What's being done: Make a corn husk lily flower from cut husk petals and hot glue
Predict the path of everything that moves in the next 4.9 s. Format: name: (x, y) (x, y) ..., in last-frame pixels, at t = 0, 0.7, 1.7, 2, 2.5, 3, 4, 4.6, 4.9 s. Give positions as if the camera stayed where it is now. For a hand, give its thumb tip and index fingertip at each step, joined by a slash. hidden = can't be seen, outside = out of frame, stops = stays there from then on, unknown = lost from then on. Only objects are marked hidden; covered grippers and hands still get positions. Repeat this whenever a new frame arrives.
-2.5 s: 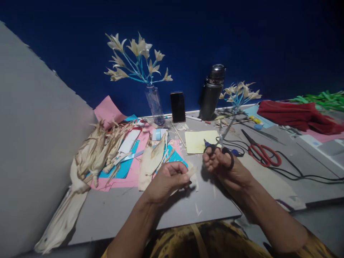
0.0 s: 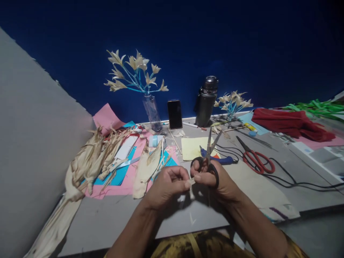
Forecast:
black-handled scissors: (207, 159) (221, 151) (194, 185) (193, 185) (193, 189) (194, 196) (210, 158) (216, 156) (214, 155)
long corn husk strip: (190, 182) (183, 161) (174, 168) (173, 168) (172, 167) (168, 167) (193, 176) (193, 173) (195, 176)
left hand: (194, 184)/(186, 184) (156, 162)/(158, 166) (176, 160)/(174, 166) (178, 160)/(174, 166) (177, 160)/(174, 164) (175, 164)/(173, 167) (192, 175)/(187, 177) (192, 175)/(187, 179) (194, 176)/(189, 180)
right hand: (194, 179)/(195, 171) (203, 161)/(206, 159) (197, 197)/(190, 204) (194, 197)/(192, 207) (192, 201)/(197, 216) (192, 208)/(204, 226) (195, 174)/(199, 168) (204, 173)/(205, 166) (195, 170)/(198, 168)

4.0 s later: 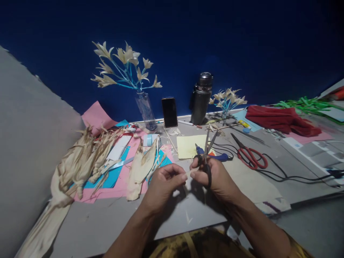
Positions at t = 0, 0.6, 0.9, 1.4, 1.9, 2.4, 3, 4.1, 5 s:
black-handled scissors: (205, 157) (212, 154) (209, 153) (196, 183) (192, 184) (190, 183) (209, 168) (207, 172) (228, 209)
long corn husk strip: (188, 176) (188, 173) (189, 175) (181, 185) (170, 182) (185, 186) stops
left hand: (187, 175)/(183, 177) (187, 175)/(182, 179) (189, 176)/(184, 180) (178, 172)/(174, 175) (168, 166)/(168, 163) (178, 167)/(174, 171) (166, 155)/(160, 161) (180, 154)/(182, 156) (127, 208)/(128, 214)
right hand: (190, 173)/(194, 167) (199, 172)/(200, 165) (191, 169)/(194, 167) (194, 203)/(199, 197) (187, 200)/(201, 197) (195, 194)/(202, 190) (196, 178)/(200, 175) (218, 182)/(203, 194) (255, 233)/(225, 251)

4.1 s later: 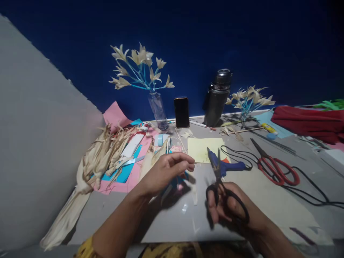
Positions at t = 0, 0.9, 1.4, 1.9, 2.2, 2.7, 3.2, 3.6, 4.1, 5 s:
black-handled scissors: (219, 183) (242, 230) (226, 223) (238, 218) (240, 225) (233, 216) (209, 185) (210, 190) (213, 189) (217, 185)
small corn husk petal: hidden (167, 196) (167, 196) (167, 196) (173, 198) (184, 201) (195, 205) (200, 214) (201, 212) (197, 204)
left hand: (189, 159)/(192, 160) (134, 206)/(136, 211) (113, 218)/(109, 226) unknown
right hand: (233, 199)/(213, 206) outside outside outside/(229, 248) outside/(228, 252) outside/(225, 241) (195, 209)/(196, 194) (202, 216)/(201, 204) (200, 218)/(200, 205) (205, 209)/(204, 199)

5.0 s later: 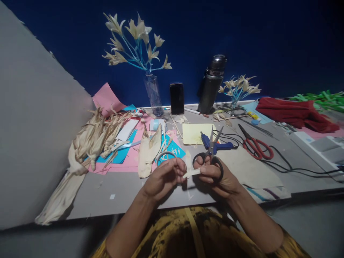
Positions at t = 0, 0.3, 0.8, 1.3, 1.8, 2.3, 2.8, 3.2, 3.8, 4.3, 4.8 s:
black-handled scissors: (210, 153) (207, 155) (207, 154) (208, 152) (208, 134) (198, 133) (187, 145) (185, 147) stops
small corn husk petal: (192, 173) (194, 174) (194, 169) (190, 172) (188, 151) (180, 134) (180, 131) (181, 133) stops
left hand: (178, 164)/(184, 173) (193, 176)/(189, 178) (192, 172)/(186, 175) (188, 173)/(185, 176) (186, 149)/(182, 156) (178, 133)/(175, 138) (179, 131)/(177, 137) (180, 134)/(177, 139) stops
right hand: (200, 171)/(199, 167) (199, 172)/(197, 169) (194, 172)/(195, 166) (191, 169)/(195, 164) (189, 146)/(194, 142) (194, 139)/(190, 143) (184, 151)/(184, 167) (179, 152)/(182, 166) (177, 153)/(181, 166) (177, 152)/(184, 167) (179, 154)/(184, 168)

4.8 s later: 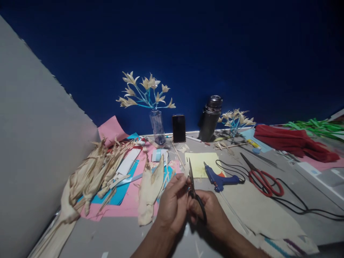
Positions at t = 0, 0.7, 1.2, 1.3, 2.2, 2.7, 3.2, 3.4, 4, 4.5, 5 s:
black-handled scissors: (192, 191) (193, 192) (208, 195) (210, 196) (211, 211) (212, 210) (212, 210) (212, 210) (212, 209) (201, 196) (211, 176)
small corn husk petal: (187, 171) (186, 172) (182, 183) (181, 184) (181, 192) (182, 191) (182, 191) (182, 191) (183, 192) (180, 171) (190, 181)
left hand: (186, 176)/(184, 179) (186, 178)/(183, 181) (180, 184)/(175, 186) (178, 185)/(173, 186) (178, 189)/(174, 189) (178, 190)/(174, 189) (179, 187)/(175, 187) (179, 187)/(175, 187) (181, 189)/(175, 190) (179, 178)/(175, 182) (192, 189)/(188, 186)
right hand: (187, 201)/(192, 216) (187, 201)/(195, 219) (218, 210)/(212, 224) (221, 213)/(216, 226) (220, 236)/(227, 237) (223, 236)/(227, 236) (220, 236)/(228, 236) (219, 235)/(230, 237) (216, 232)/(233, 236) (197, 214)/(204, 219) (189, 185)/(194, 180)

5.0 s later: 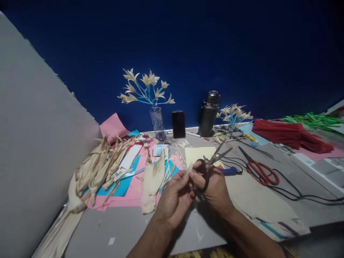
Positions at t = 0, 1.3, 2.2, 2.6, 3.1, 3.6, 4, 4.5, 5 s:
black-handled scissors: (209, 164) (192, 184) (191, 186) (190, 188) (192, 188) (212, 174) (214, 173) (199, 192) (201, 190)
small corn husk petal: (190, 170) (182, 169) (183, 170) (181, 171) (182, 172) (189, 176) (192, 184) (195, 174) (193, 173)
left hand: (191, 176)/(188, 175) (184, 171)/(179, 174) (186, 172)/(181, 175) (184, 174)/(179, 177) (183, 176)/(178, 179) (192, 181)/(186, 183) (191, 181)/(184, 186) (196, 171)/(188, 175) (195, 173)/(190, 176)
right hand: (188, 173)/(193, 169) (191, 195)/(195, 207) (189, 198)/(195, 211) (187, 201)/(193, 214) (186, 200)/(196, 213) (192, 183)/(197, 181) (196, 187)/(198, 184) (191, 207)/(196, 208) (193, 201)/(199, 212)

